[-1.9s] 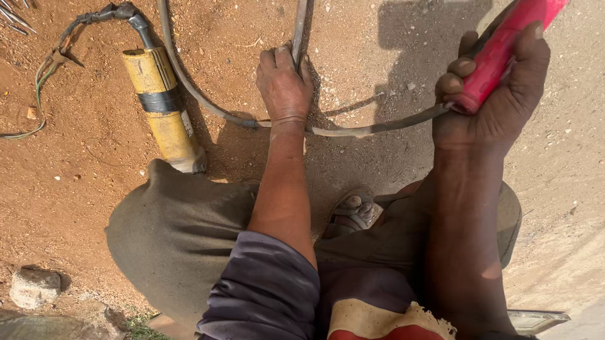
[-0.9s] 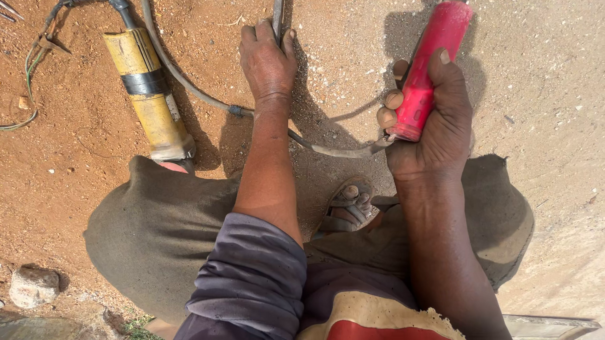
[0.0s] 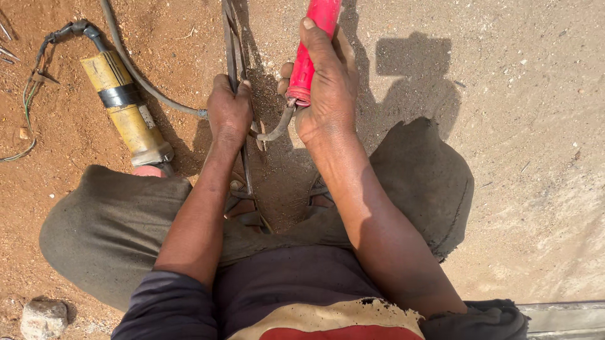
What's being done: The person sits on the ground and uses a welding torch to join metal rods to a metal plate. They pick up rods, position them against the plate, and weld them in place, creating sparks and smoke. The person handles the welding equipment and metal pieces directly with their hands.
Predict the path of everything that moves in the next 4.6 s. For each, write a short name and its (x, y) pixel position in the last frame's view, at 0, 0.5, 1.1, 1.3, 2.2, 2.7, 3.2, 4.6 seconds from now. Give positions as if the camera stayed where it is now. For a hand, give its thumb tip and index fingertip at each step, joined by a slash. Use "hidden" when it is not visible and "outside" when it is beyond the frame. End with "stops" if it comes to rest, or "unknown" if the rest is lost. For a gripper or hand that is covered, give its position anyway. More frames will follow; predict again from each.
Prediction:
red welding electrode holder: (315, 42) (336, 42) (326, 23) (326, 23) outside outside outside outside
long metal tongs: (233, 61) (269, 32) (279, 89) (270, 89) outside outside outside outside
left hand: (243, 84)/(236, 89) (276, 49)/(266, 56) (293, 6)/(286, 13) (282, 5)/(280, 11) outside/(274, 9) outside/(271, 7) outside/(272, 5) outside/(272, 13)
right hand: (312, 29)/(321, 14) (346, 18)/(349, 10) (329, 2)/(349, 2) (318, 9)/(342, 7) outside outside outside outside

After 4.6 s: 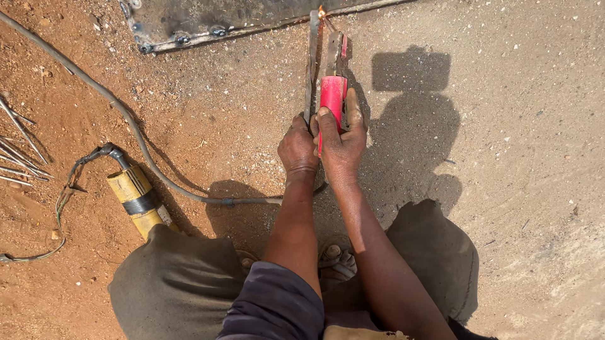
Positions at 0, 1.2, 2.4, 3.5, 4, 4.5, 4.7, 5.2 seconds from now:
red welding electrode holder: (333, 93) (335, 89) (336, 87) (338, 86) (336, 85) (335, 82) (336, 85) (353, 112)
long metal tongs: (311, 80) (311, 79) (311, 79) (310, 79) (310, 79) (309, 78) (309, 77) (297, 105)
right hand: (324, 112)/(352, 93) (326, 108)/(353, 90) (325, 105)/(355, 90) (326, 103)/(355, 88) (325, 102)/(353, 87) (325, 101)/(354, 86) (325, 100)/(354, 85) (353, 110)/(368, 95)

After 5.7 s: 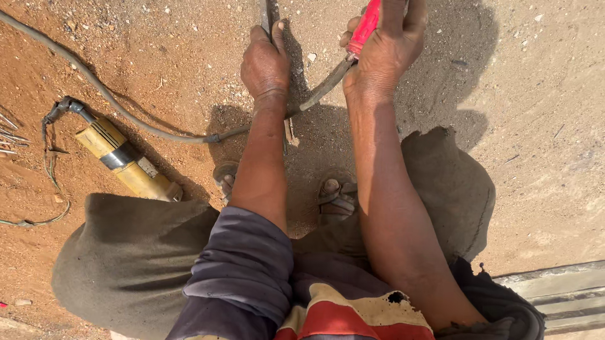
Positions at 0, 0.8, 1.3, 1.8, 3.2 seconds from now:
red welding electrode holder: (367, 24) (388, 33) (433, 14) outside (435, 37)
long metal tongs: (267, 19) (328, 90) (318, 78) (326, 69) (348, 49)
left hand: (277, 26)/(269, 41) outside/(334, 15) outside/(323, 2) outside outside
right hand: outside (419, 4)/outside (438, 2)/outside outside (433, 24)/(482, 4)

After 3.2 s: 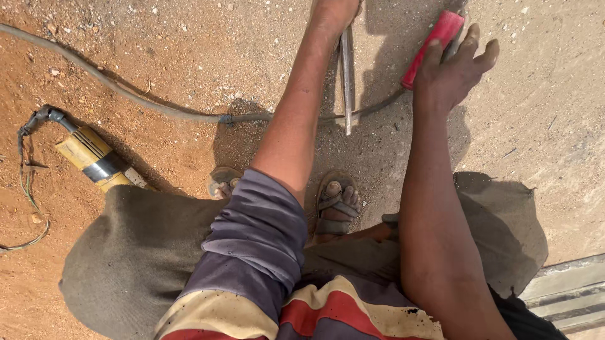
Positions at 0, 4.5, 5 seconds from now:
red welding electrode holder: (433, 47) (408, 49) (408, 49)
long metal tongs: (346, 61) (332, 38) (310, 37)
right hand: (431, 36)/(475, 16) (326, 65)/(323, 77) (308, 63)/(307, 72)

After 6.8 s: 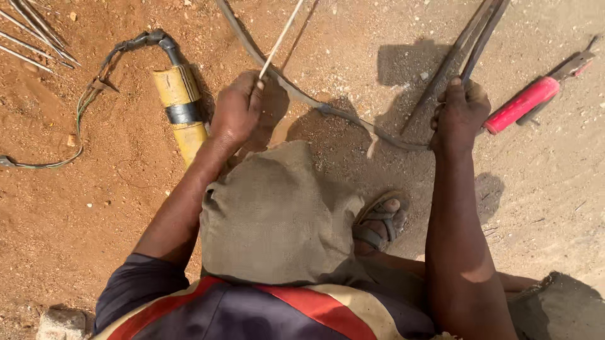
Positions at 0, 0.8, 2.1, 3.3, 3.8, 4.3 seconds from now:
red welding electrode holder: (529, 100) (529, 100) (529, 100) (560, 21) outside outside
long metal tongs: (477, 42) (472, 52) hidden (480, 30) (475, 23) (483, 14)
thin welding rod: (283, 36) (357, 13) (317, 18) stops
left hand: (261, 82)/(262, 77) (344, 42)/(354, 46) (483, 65)/(462, 44) (477, 69)/(458, 42) (481, 76)/(457, 40) (479, 81)/(461, 42)
right hand: (456, 79)/(451, 90) (457, 78)/(455, 79) (431, 86)/(431, 90) (554, 36)/(563, 20) (535, 21)/(536, 9) (564, 5)/outside

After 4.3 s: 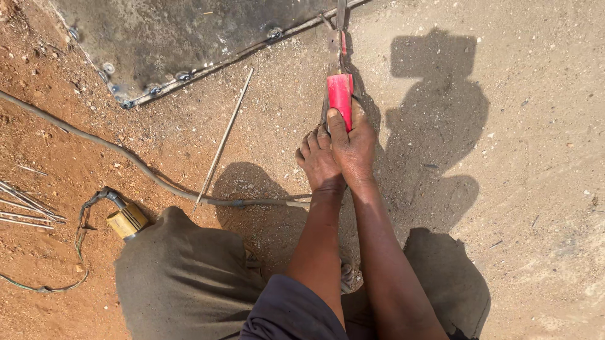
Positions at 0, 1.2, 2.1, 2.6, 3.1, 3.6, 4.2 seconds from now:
left hand: (349, 146)/(320, 126) (345, 149)/(321, 127) (334, 137)/(318, 127) (334, 136)/(319, 126) (334, 136)/(319, 126) (337, 139)/(319, 124) (337, 140)/(320, 125)
right hand: (332, 108)/(341, 95) (323, 120)/(350, 94) (333, 112)/(347, 93) (334, 112)/(349, 96) (333, 112)/(347, 96) (332, 110)/(351, 95) (332, 107)/(353, 91)

